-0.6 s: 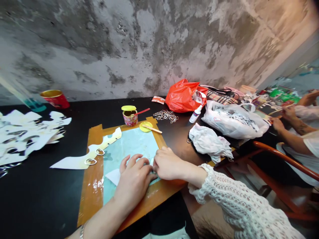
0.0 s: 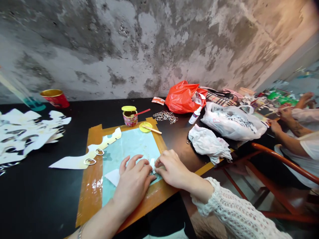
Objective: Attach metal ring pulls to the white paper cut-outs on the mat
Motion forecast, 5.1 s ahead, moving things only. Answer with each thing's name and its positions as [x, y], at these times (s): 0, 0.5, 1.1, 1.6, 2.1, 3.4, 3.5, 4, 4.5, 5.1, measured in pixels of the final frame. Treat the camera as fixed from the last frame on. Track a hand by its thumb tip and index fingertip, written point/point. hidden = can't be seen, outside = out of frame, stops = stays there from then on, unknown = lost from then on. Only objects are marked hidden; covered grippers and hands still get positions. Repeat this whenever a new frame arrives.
white paper cut-out with rings: [152, 163] [151, 163] [151, 164] [152, 163] [152, 163] [153, 163] [152, 163] [154, 165] [148, 170] [149, 168]
left hand: [152, 174]/[152, 173] [153, 173]/[152, 172] [152, 174]/[151, 172] [152, 173]/[152, 172] [152, 172]/[153, 169] [152, 173]/[153, 170] [152, 173]/[153, 170] [153, 173]/[154, 169] [145, 177]/[148, 173] [148, 178]/[152, 172]
right hand: [156, 170]/[156, 167] [152, 169]/[156, 171] [157, 167]/[159, 170] [159, 169]/[158, 162] [161, 166]/[157, 163] [159, 170]/[158, 167] [159, 170]/[157, 166] [164, 167]/[158, 165] [160, 173]/[155, 171] [160, 173]/[153, 170]

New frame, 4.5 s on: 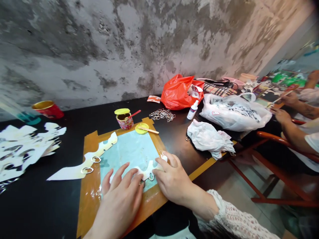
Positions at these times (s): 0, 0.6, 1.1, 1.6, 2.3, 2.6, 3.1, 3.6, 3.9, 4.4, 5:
white paper cut-out with rings: [146, 174] [147, 171] [140, 176] [135, 180] [140, 175] [140, 175] [138, 176] [137, 176] [139, 175] stops
left hand: [142, 182]/[145, 177] [146, 183]/[150, 175] [133, 179]/[136, 170] [122, 189]/[125, 178] [152, 194]/[154, 183] [150, 192]/[155, 180] stops
right hand: [159, 176]/[153, 174] [159, 175]/[151, 173] [158, 173]/[156, 166] [157, 174]/[155, 166] [158, 175]/[157, 177] [155, 175]/[156, 177] [150, 179]/[151, 179] [145, 190]/[147, 185] [153, 187]/[154, 184] [162, 180]/[153, 175] [163, 181]/[156, 177]

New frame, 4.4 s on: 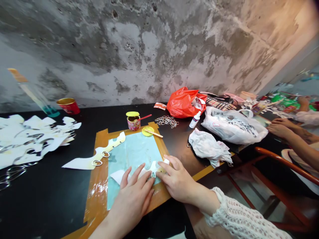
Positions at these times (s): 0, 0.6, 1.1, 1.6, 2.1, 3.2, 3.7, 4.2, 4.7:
white paper cut-out with rings: [144, 172] [144, 172] [144, 171] [144, 171] [143, 171] [143, 170] [149, 171] [141, 175] [139, 176]
left hand: [153, 188]/[156, 180] [152, 187]/[157, 180] [153, 187]/[155, 181] [152, 186]/[155, 180] [152, 186]/[155, 181] [151, 185]/[155, 180] [148, 184]/[151, 180] [132, 173]/[132, 168] [128, 175]/[129, 170]
right hand: [164, 180]/[156, 174] [165, 180]/[159, 175] [164, 181]/[158, 175] [166, 179]/[159, 177] [164, 179]/[158, 176] [163, 178]/[156, 174] [165, 165]/[163, 161] [157, 167]/[155, 161] [157, 166]/[156, 163]

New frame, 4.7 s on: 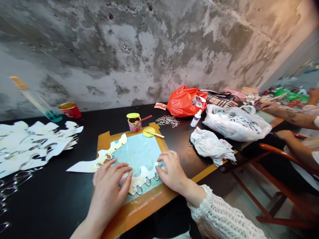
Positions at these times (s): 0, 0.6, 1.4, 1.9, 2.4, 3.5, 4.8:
white paper cut-out with rings: [142, 177] [147, 173] [147, 173] [148, 173] [147, 174] [146, 172] [136, 182]
left hand: [131, 176]/[131, 171] [143, 183]/[147, 183] [144, 182]/[148, 183] [142, 188]/[144, 191] [137, 186]/[147, 182] [142, 192]/[148, 185] [125, 191]/[132, 187]
right hand: [159, 167]/[158, 163] [154, 188]/[152, 189] [148, 182]/[153, 186] [148, 184]/[153, 186] [149, 183]/[153, 187] [152, 185]/[146, 182] [151, 183]/[148, 182]

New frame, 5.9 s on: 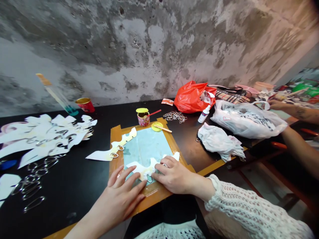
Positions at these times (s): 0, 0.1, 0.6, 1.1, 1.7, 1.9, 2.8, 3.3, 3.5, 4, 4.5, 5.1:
white paper cut-out with rings: [146, 171] [146, 171] [142, 170] [152, 169] [156, 163] [157, 163] [156, 163] [160, 164] [162, 164] [155, 156] [143, 154] [140, 158]
left hand: [143, 193]/[147, 184] [143, 193]/[147, 183] [145, 190]/[147, 184] [140, 186]/[142, 178] [153, 154]/[151, 152] [158, 150]/[158, 146] [161, 150]/[162, 143] [164, 157]/[163, 159] [166, 158]/[164, 159] [158, 146]/[157, 148] [144, 143]/[142, 138] [142, 138]/[135, 144]
right hand: [158, 179]/[156, 178] [159, 179]/[157, 178] [155, 180]/[156, 181] [181, 162]/[179, 158] [179, 157]/[176, 148] [178, 155]/[175, 146] [173, 157]/[171, 150] [177, 156]/[177, 150] [178, 154]/[178, 149] [176, 140]/[174, 135] [182, 121]/[180, 119] [182, 116]/[180, 118]

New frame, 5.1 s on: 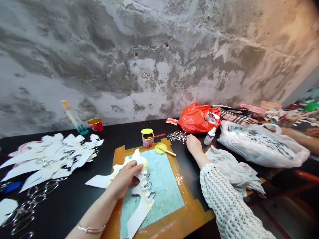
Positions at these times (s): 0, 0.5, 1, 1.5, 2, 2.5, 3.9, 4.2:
metal ring pull: hidden [186, 139] [182, 138] [147, 161] [149, 164] [147, 167] [149, 165] [148, 168]
left hand: [146, 164]/[138, 170] [145, 164]/[137, 170] [144, 163]/[138, 169] [144, 163]/[138, 169] [144, 165]/[139, 167] [144, 166]/[138, 169] [147, 167]/[146, 166] [147, 167]/[147, 167]
right hand: [188, 138]/[186, 139] [187, 139]/[184, 136] [182, 139]/[182, 137] [145, 160]/[148, 158] [149, 162]/[152, 161] [147, 166]/[152, 166] [150, 159]/[151, 163] [146, 169]/[148, 170]

